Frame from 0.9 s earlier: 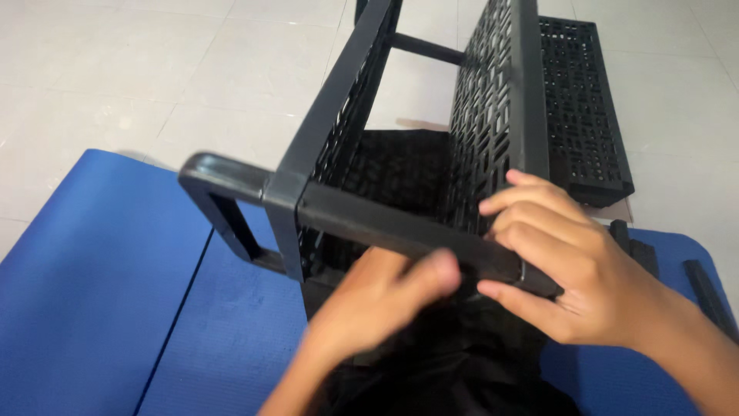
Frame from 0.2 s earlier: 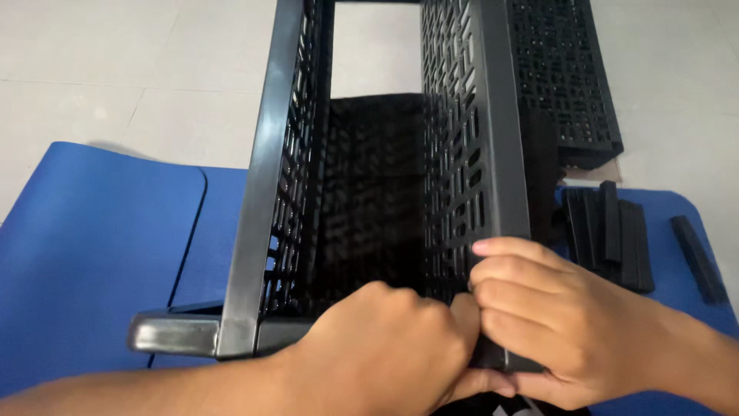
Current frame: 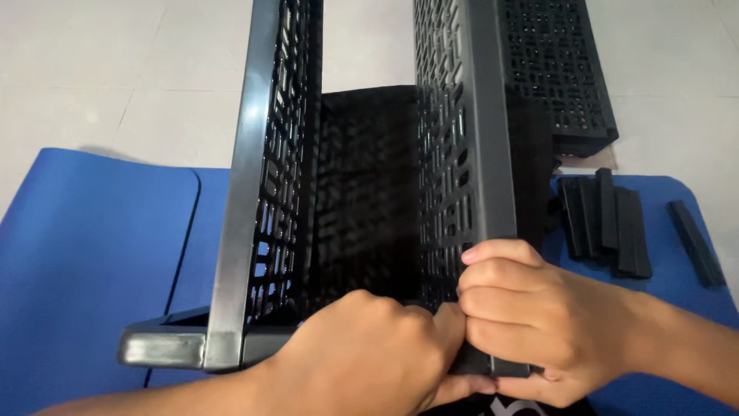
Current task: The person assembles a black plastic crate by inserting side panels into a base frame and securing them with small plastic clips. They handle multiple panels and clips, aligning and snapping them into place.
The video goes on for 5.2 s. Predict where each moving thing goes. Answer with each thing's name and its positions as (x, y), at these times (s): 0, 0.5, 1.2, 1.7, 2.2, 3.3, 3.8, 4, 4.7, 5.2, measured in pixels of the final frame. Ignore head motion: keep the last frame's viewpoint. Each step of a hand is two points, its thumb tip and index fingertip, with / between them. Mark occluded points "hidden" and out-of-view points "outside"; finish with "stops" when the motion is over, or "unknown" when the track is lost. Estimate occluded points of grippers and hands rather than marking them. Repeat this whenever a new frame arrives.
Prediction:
black plastic two-shelf rack assembly: (364, 196) (365, 197) (370, 198) (370, 199) (375, 201) (360, 163) (345, 96) (348, 73) (357, 82) (355, 35)
left hand: (480, 392)/(414, 345) (470, 393)/(404, 340) (473, 396)/(405, 344) (470, 396)/(408, 345) (471, 395)/(407, 344) (410, 341)/(415, 324) (406, 270)/(411, 231) (401, 226)/(413, 186) (434, 217)/(417, 205) (457, 191)/(430, 182)
right hand: (486, 387)/(481, 340) (478, 383)/(476, 328) (483, 378)/(471, 324) (490, 382)/(473, 331) (493, 385)/(479, 336) (482, 304)/(573, 237) (478, 123)/(505, 96) (471, 144)/(557, 80) (449, 234)/(447, 201) (461, 201)/(474, 176)

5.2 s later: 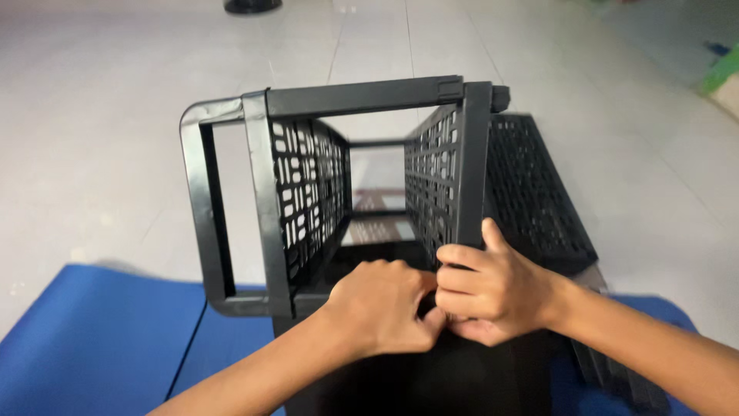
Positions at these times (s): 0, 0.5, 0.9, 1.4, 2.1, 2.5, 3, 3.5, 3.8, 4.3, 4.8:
black plastic two-shelf rack assembly: (364, 196) (347, 149) (360, 137) (368, 136) (369, 137) (361, 115) (360, 121) (356, 120) (351, 126) (351, 133) (358, 118)
left hand: (444, 312)/(423, 302) (464, 236)/(456, 247) (443, 234)/(415, 252) (450, 230)/(415, 247) (448, 246)/(421, 213) (429, 160)/(418, 122) (351, 162)/(318, 148) (331, 203)/(323, 198) (332, 214)/(317, 196) (337, 236)/(325, 216) (324, 163)/(314, 135)
right hand: (450, 318)/(457, 299) (459, 246)/(453, 208) (465, 245)/(471, 223) (470, 246)/(466, 222) (465, 237)/(471, 203) (447, 179)/(522, 112) (416, 186)/(427, 157) (404, 158)/(410, 132) (402, 153)/(410, 133) (390, 214)/(397, 212) (397, 145)/(406, 153)

